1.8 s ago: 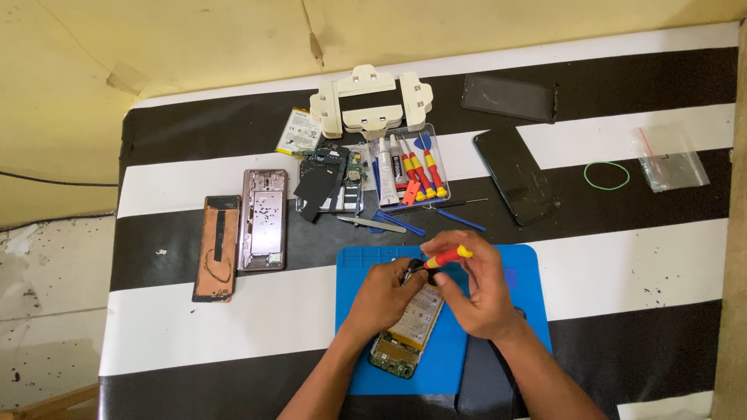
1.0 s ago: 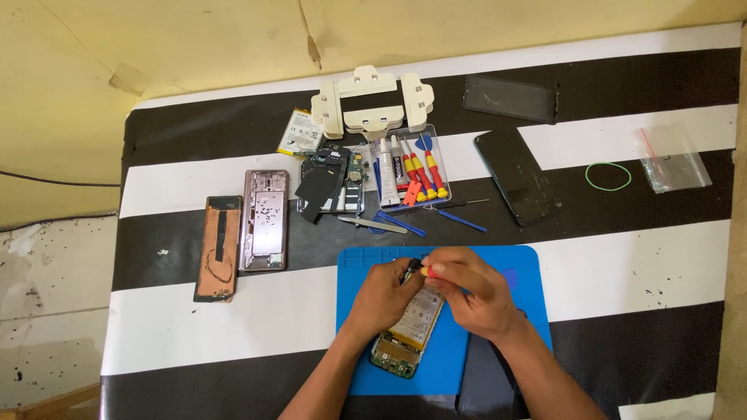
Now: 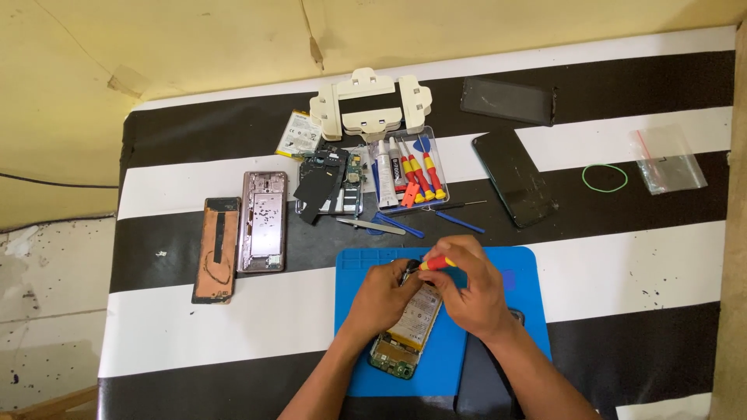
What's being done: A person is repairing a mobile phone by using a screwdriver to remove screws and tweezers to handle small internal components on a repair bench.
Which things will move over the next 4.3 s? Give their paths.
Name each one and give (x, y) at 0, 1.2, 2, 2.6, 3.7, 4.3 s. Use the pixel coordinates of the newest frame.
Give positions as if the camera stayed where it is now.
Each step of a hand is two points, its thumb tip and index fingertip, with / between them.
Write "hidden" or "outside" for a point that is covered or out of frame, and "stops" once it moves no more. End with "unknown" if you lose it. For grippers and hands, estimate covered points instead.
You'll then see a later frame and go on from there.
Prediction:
red and yellow screwdriver: (435, 264) (478, 233) (476, 235) (480, 240) (476, 231) (490, 228)
left hand: (420, 273)/(425, 278) (416, 274)/(418, 245) (436, 285)/(438, 282) (442, 258)/(437, 262) (419, 266)/(432, 258) (414, 268)/(430, 258)
right hand: (430, 269)/(441, 238) (467, 246)/(504, 202) (464, 247)/(489, 205) (469, 249)/(500, 208) (466, 242)/(492, 202) (479, 235)/(509, 195)

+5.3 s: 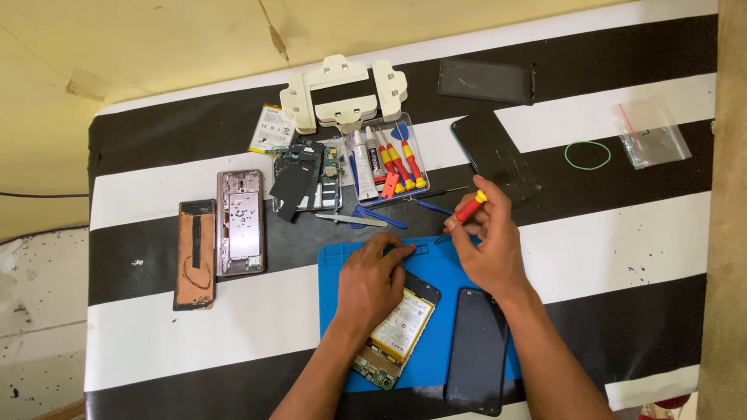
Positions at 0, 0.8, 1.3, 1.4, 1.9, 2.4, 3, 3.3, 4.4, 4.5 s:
red and yellow screwdriver: (465, 213) (484, 212) (483, 212) (483, 210) (478, 208) (477, 213) (481, 209) (482, 208) (543, 274) (543, 274)
left hand: (396, 260)/(413, 250) (429, 246)/(431, 243) (433, 247)/(437, 243) (430, 248)/(434, 240) (391, 252)/(395, 250) (430, 248)/(430, 236) (435, 244)/(436, 240) (430, 252)/(432, 243) (416, 347)/(377, 303) (417, 348)/(378, 304)
right hand: (455, 225)/(477, 180) (470, 223)/(502, 181) (470, 223)/(501, 180) (469, 221)/(501, 179) (464, 219)/(490, 175) (463, 223)/(494, 179) (468, 219)/(502, 175) (468, 218)/(501, 175) (531, 279)/(576, 252) (531, 278)/(574, 250)

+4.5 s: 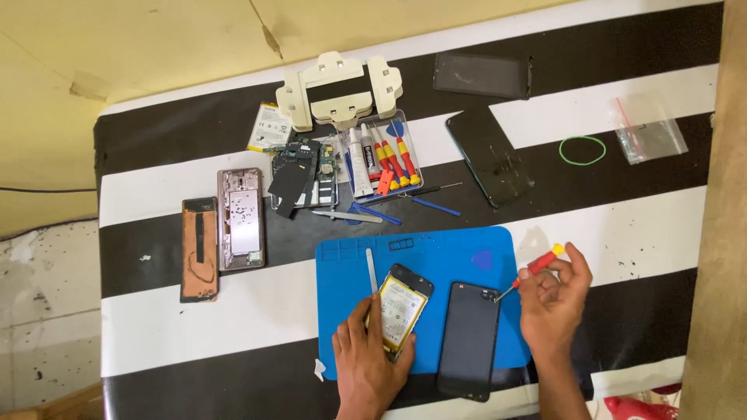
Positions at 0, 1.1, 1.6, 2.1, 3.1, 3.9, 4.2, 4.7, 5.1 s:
red and yellow screwdriver: (535, 268) (523, 256) (520, 254) (471, 264) stops
metal tweezers: (371, 271) (369, 268) (367, 264) (444, 321) (470, 278) (464, 275) (471, 271) (513, 220) (518, 212)
small black plastic board cover: (412, 279) (412, 279) (412, 279) (412, 279) (412, 279) (412, 279) (416, 270) (459, 231) (460, 232)
left hand: (412, 338)/(375, 296) (374, 280)/(364, 279) (363, 284)/(360, 279) (440, 332)/(440, 321) (415, 320)/(400, 285) stops
right hand: (522, 273)/(564, 245) (509, 267)/(536, 235) (509, 266)/(529, 241) (440, 326)/(433, 305) (470, 274)/(471, 271) (465, 268)/(462, 265) (474, 265)/(470, 262) (514, 209)/(511, 212) (519, 205)/(520, 205)

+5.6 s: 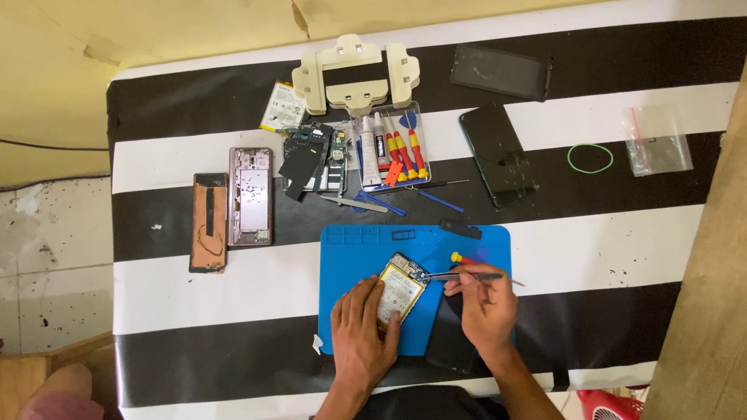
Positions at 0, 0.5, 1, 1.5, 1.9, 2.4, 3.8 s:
metal tweezers: (463, 276) (462, 270) (461, 269) (456, 272) (459, 271) (463, 271) (486, 286)
left hand: (397, 314)/(381, 284) (406, 325)/(386, 287) (407, 322)/(392, 287) (408, 323)/(387, 284) (402, 337)/(361, 289) (397, 333)/(367, 290) (370, 336)/(346, 280)
right hand: (463, 277)/(466, 270) (461, 270)/(462, 264) (460, 268)/(460, 264) (457, 270)/(458, 265) (459, 269)/(461, 264) (465, 271)/(466, 264) (488, 286)/(492, 279)

